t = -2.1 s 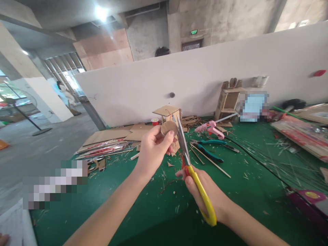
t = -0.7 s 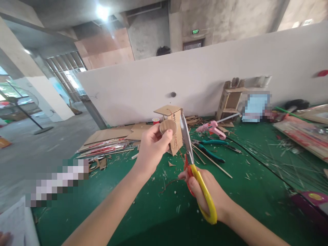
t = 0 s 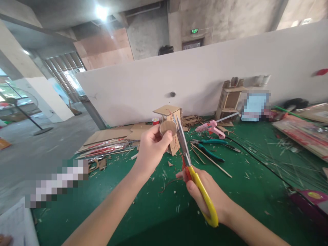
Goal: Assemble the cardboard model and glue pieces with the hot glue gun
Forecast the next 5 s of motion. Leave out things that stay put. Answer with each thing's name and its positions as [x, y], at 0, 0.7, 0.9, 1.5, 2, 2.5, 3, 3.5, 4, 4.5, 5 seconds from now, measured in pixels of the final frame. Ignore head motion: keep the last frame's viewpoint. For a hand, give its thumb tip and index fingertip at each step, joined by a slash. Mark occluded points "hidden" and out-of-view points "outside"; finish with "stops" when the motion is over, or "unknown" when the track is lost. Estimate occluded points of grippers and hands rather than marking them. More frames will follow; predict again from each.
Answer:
yellow and red scissors: [190, 168] [189, 169] [189, 168] [190, 168] [189, 169] [190, 170] [188, 169] [189, 169] [193, 167] [195, 149] [197, 150]
small cardboard disc: [168, 129] [166, 129] [166, 130] [169, 131] [167, 129] [168, 130] [167, 130] [166, 130] [168, 132] [168, 168] [167, 170]
cardboard box model: [173, 134] [173, 134] [173, 134] [173, 134] [173, 134] [173, 134] [173, 134] [173, 134] [173, 134] [169, 128] [176, 131]
left hand: [173, 130]/[170, 137] [172, 131]/[168, 138] [171, 132]/[167, 139] [173, 133]/[169, 140] [171, 131]/[168, 137] [171, 133]/[167, 140] [171, 132]/[166, 140] [170, 132]/[166, 139] [169, 136]/[167, 142] [169, 173]/[172, 167] [165, 172]/[168, 163]
right hand: [184, 180]/[184, 184] [186, 182]/[181, 182] [186, 180]/[183, 184] [183, 174]/[184, 183] [184, 182]/[183, 184] [183, 174]/[183, 184] [181, 180]/[182, 183] [181, 183]/[182, 182] [187, 170]/[187, 184] [195, 158]/[203, 164] [196, 159]/[204, 165]

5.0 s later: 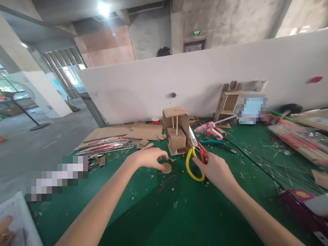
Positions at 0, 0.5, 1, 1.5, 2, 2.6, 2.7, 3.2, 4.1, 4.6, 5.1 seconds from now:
yellow and red scissors: [195, 150] [194, 153] [197, 159] [195, 157] [198, 151] [200, 150] [190, 157] [193, 161] [191, 163] stops
cardboard piece with circle outline: [143, 143] [144, 144] [147, 147] [150, 148] [155, 149] [158, 126] [160, 126] [163, 127] [167, 136] stops
left hand: [164, 169]/[167, 161] [152, 147]/[146, 151] [145, 148]/[146, 146] [150, 152]/[153, 144] [156, 145]/[156, 141] [157, 125]/[152, 126] [159, 127]/[154, 125] [164, 130]/[159, 123] [171, 136]/[169, 137] [171, 137]/[171, 136] [168, 136]/[167, 135]
right hand: [194, 158]/[202, 164] [190, 163]/[190, 166] [172, 188]/[168, 173] [201, 162]/[201, 161] [205, 164]/[207, 159] [189, 162]/[194, 156] [185, 167]/[192, 165] [186, 172]/[184, 163] [187, 174]/[182, 167] [186, 170]/[185, 171] [185, 172]/[186, 177]

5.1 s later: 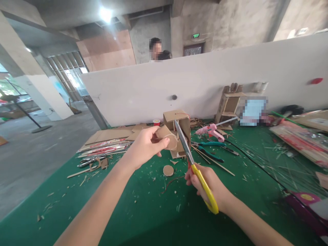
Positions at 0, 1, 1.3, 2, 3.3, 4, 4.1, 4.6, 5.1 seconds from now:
cardboard piece with circle outline: [169, 139] [169, 136] [169, 136] [170, 136] [165, 127] [173, 132] [174, 133] [175, 135] [174, 136]
left hand: [171, 139]/[170, 138] [174, 140]/[170, 137] [175, 140]/[170, 138] [176, 140]/[172, 138] [170, 128]/[168, 132] [179, 135]/[176, 132] [180, 136]/[177, 134] [181, 139]/[178, 137] [182, 140]/[178, 139]
right hand: [188, 174]/[189, 180] [189, 181]/[184, 172] [189, 180]/[185, 173] [187, 173]/[196, 183] [191, 177]/[184, 169] [189, 178]/[183, 170] [189, 178]/[183, 170] [190, 175]/[185, 172] [189, 173]/[185, 174]

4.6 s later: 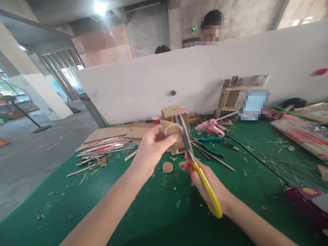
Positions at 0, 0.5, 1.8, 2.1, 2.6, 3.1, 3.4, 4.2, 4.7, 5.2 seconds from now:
left hand: [179, 135]/[177, 133] [180, 136]/[176, 135] [179, 135]/[176, 136] [179, 136]/[175, 137] [174, 133]/[173, 133] [174, 133]/[173, 135] [174, 134]/[172, 136] [173, 134]/[171, 139] [170, 132]/[170, 134] [174, 136]/[171, 138]
right hand: [189, 172]/[184, 169] [188, 170]/[184, 170] [188, 169]/[185, 171] [188, 168]/[186, 173] [187, 171]/[191, 178] [187, 175]/[184, 170] [186, 177]/[184, 171] [187, 170]/[193, 177] [188, 172]/[190, 177] [188, 175]/[184, 170]

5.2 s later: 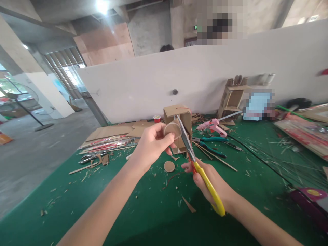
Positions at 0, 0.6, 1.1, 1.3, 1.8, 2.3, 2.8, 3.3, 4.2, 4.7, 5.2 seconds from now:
cardboard piece with circle outline: [172, 131] [173, 129] [174, 129] [175, 130] [173, 129] [168, 125] [173, 129] [173, 129] [168, 127] [171, 130] [172, 130]
left hand: [177, 134]/[174, 136] [176, 132]/[173, 136] [177, 133]/[175, 138] [178, 133]/[176, 138] [177, 132]/[176, 136] [172, 127]/[172, 128] [177, 132]/[176, 134] [178, 131]/[177, 134] [173, 129]/[172, 129] [175, 133]/[174, 133] [177, 133]/[176, 135]
right hand: [190, 174]/[186, 170] [191, 176]/[188, 172] [192, 171]/[193, 177] [192, 171]/[195, 177] [192, 168]/[200, 179] [191, 173]/[186, 168] [190, 174]/[185, 168] [191, 171]/[187, 172] [193, 171]/[189, 174] [191, 175]/[186, 172] [191, 173]/[187, 172]

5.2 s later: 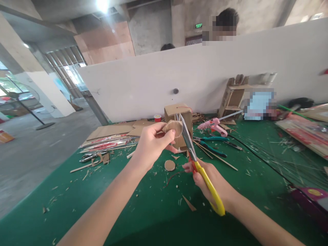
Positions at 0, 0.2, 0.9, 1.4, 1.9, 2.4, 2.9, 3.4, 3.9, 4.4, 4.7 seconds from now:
right hand: [191, 172]/[188, 171] [190, 167]/[196, 177] [191, 174]/[187, 169] [191, 171]/[187, 169] [191, 164]/[201, 177] [192, 172]/[186, 170] [192, 171]/[187, 170] [190, 166]/[193, 174] [190, 169]/[193, 176] [190, 170]/[187, 170] [189, 169]/[186, 170]

